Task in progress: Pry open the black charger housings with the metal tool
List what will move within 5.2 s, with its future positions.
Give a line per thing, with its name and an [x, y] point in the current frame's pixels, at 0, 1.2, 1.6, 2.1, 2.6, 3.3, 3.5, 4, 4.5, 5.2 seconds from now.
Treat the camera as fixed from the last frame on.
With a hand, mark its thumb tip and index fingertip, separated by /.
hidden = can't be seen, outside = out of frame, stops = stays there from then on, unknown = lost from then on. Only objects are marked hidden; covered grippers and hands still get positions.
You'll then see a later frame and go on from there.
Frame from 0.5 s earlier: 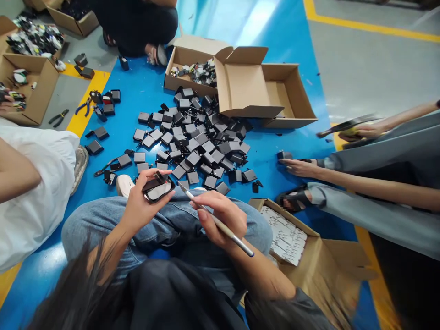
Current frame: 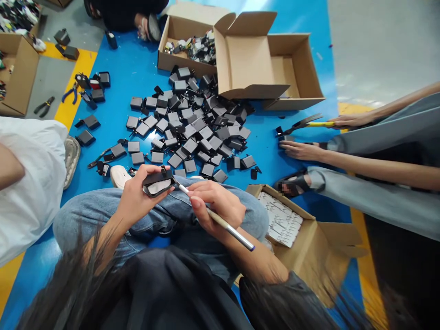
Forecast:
metal pry tool: [217, 217] [211, 207] [212, 204] [212, 200] [208, 198] [223, 230] [218, 228] [220, 215] [222, 214] [215, 217]
black charger housing: [157, 183] [157, 183] [157, 183] [156, 183] [156, 184] [166, 189] [171, 189] [168, 192] [169, 191] [174, 188]
left hand: [172, 188]/[160, 172] [171, 190]/[162, 174] [170, 191]/[160, 174] [168, 192]/[161, 175] [169, 193]/[161, 176] [177, 201]/[175, 181] [178, 203]/[177, 182] [178, 204]/[178, 185] [178, 205]/[180, 185] [177, 198]/[178, 185]
right hand: [190, 196]/[188, 203] [183, 186]/[187, 198] [185, 184]/[189, 198] [182, 182]/[190, 196] [178, 182]/[187, 196] [185, 213]/[186, 215] [181, 209]/[185, 212] [183, 201]/[189, 205] [184, 199]/[192, 205] [183, 200]/[192, 209]

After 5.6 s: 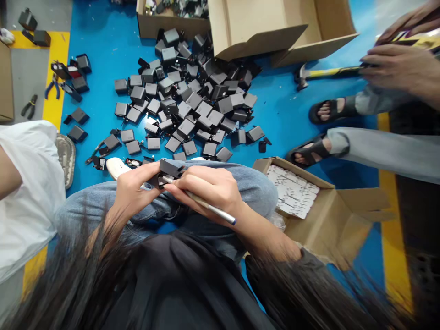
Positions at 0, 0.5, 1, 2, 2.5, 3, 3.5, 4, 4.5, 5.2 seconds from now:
metal pry tool: [203, 203] [201, 200] [198, 196] [205, 193] [180, 165] [183, 175] [210, 221] [188, 227] [190, 225] [187, 223]
black charger housing: [165, 174] [166, 173] [165, 173] [155, 171] [145, 169] [142, 177] [152, 177] [160, 176] stops
left hand: [165, 180]/[168, 167] [167, 181]/[168, 167] [160, 179]/[167, 166] [154, 172]/[156, 160] [159, 173]/[148, 159] [165, 186]/[158, 156] [168, 181]/[152, 160] [160, 177]/[156, 165] [157, 178]/[161, 162] [157, 178]/[162, 162]
right hand: [168, 186]/[180, 194] [167, 185]/[180, 193] [167, 182]/[179, 192] [172, 179]/[178, 184] [156, 177]/[155, 155] [174, 171]/[154, 173] [174, 205]/[169, 198] [158, 204]/[161, 198] [163, 205]/[161, 196] [161, 201]/[160, 198]

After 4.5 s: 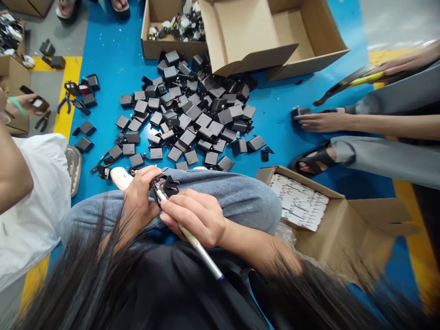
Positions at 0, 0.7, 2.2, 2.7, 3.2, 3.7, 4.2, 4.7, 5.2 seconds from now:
metal pry tool: [189, 236] [187, 233] [191, 220] [188, 176] [154, 136] [113, 91] [190, 129] [163, 162] [159, 189]
black charger housing: [162, 187] [163, 187] [161, 189] [148, 178] [141, 144] [96, 89] stops
black charger housing: [84, 145] [84, 145] [84, 145] [84, 145] [84, 145] [84, 145] [88, 115] [111, 146] [147, 182]
left hand: [158, 188]/[162, 173] [158, 188]/[163, 172] [156, 186]/[167, 176] [164, 185]/[150, 161] [131, 206]/[127, 174] [108, 130]/[107, 126] [107, 107]/[102, 102] [101, 159]/[85, 131] [149, 204]/[137, 178]
right hand: [163, 215]/[162, 206] [161, 211]/[161, 208] [165, 201]/[166, 209] [171, 180]/[163, 161] [146, 152]/[141, 136] [105, 98]/[106, 91] [185, 136]/[179, 128] [152, 184]/[132, 153] [140, 213]/[130, 180]

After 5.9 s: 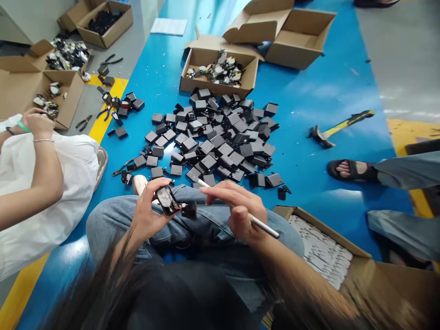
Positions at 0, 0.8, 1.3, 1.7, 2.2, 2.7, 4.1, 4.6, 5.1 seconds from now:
metal pry tool: [237, 209] [225, 234] [223, 236] [218, 235] [219, 232] [218, 230] [236, 203] [234, 215] [234, 209]
black charger housing: [167, 199] [176, 205] [176, 207] [174, 206] [174, 208] [174, 209] [179, 219] [173, 211] [171, 214]
left hand: [177, 207]/[169, 183] [185, 211]/[181, 188] [181, 209]/[182, 189] [176, 208]/[182, 190] [178, 209]/[186, 192] [176, 208]/[188, 194] [178, 216]/[195, 204] [186, 224]/[183, 195] [185, 226]/[184, 198]
right hand: [231, 208]/[197, 191] [203, 220]/[196, 217] [197, 215]/[195, 219] [194, 217]/[197, 222] [194, 214]/[199, 222] [193, 212]/[200, 223] [208, 192]/[213, 214] [206, 207]/[209, 212] [206, 205]/[212, 210]

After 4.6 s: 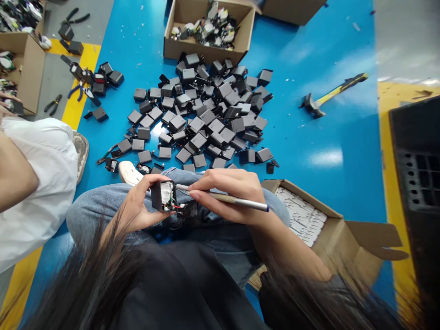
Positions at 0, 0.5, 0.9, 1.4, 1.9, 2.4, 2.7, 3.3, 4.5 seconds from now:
metal pry tool: [221, 197] [221, 191] [219, 192] [217, 190] [221, 189] [251, 219] [217, 194] [197, 192] [225, 221]
black charger housing: [163, 196] [161, 199] [161, 200] [162, 200] [159, 199] [159, 192] [152, 197] [155, 187] [159, 182]
left hand: [173, 210]/[168, 180] [172, 211]/[169, 183] [170, 212]/[169, 184] [171, 213]/[171, 185] [171, 210]/[168, 182] [172, 202]/[156, 178] [171, 195]/[148, 180] [164, 192]/[155, 161] [170, 193]/[158, 166]
right hand: [191, 191]/[194, 196] [191, 189]/[197, 193] [190, 191]/[197, 195] [190, 191]/[197, 195] [192, 188]/[199, 193] [216, 208]/[210, 216] [202, 194]/[183, 187] [176, 192]/[170, 187] [196, 209]/[179, 194]

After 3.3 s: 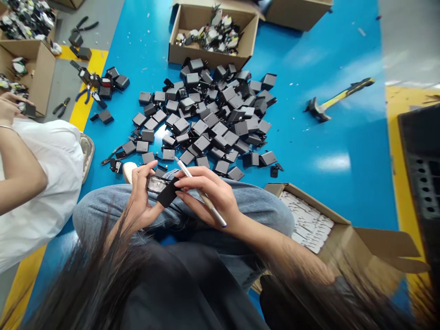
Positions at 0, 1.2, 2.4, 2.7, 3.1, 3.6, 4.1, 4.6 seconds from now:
metal pry tool: [201, 192] [230, 220] [208, 235] [204, 230] [202, 229] [187, 220] [191, 219] [198, 222]
left hand: [168, 193]/[160, 162] [174, 194]/[162, 167] [176, 197]/[161, 174] stops
right hand: [181, 192]/[176, 187] [201, 208]/[185, 194] [182, 219]/[179, 215] [180, 214]/[177, 209] [180, 214]/[177, 210] [166, 208]/[164, 200] [168, 209]/[169, 203] [178, 206]/[176, 207]

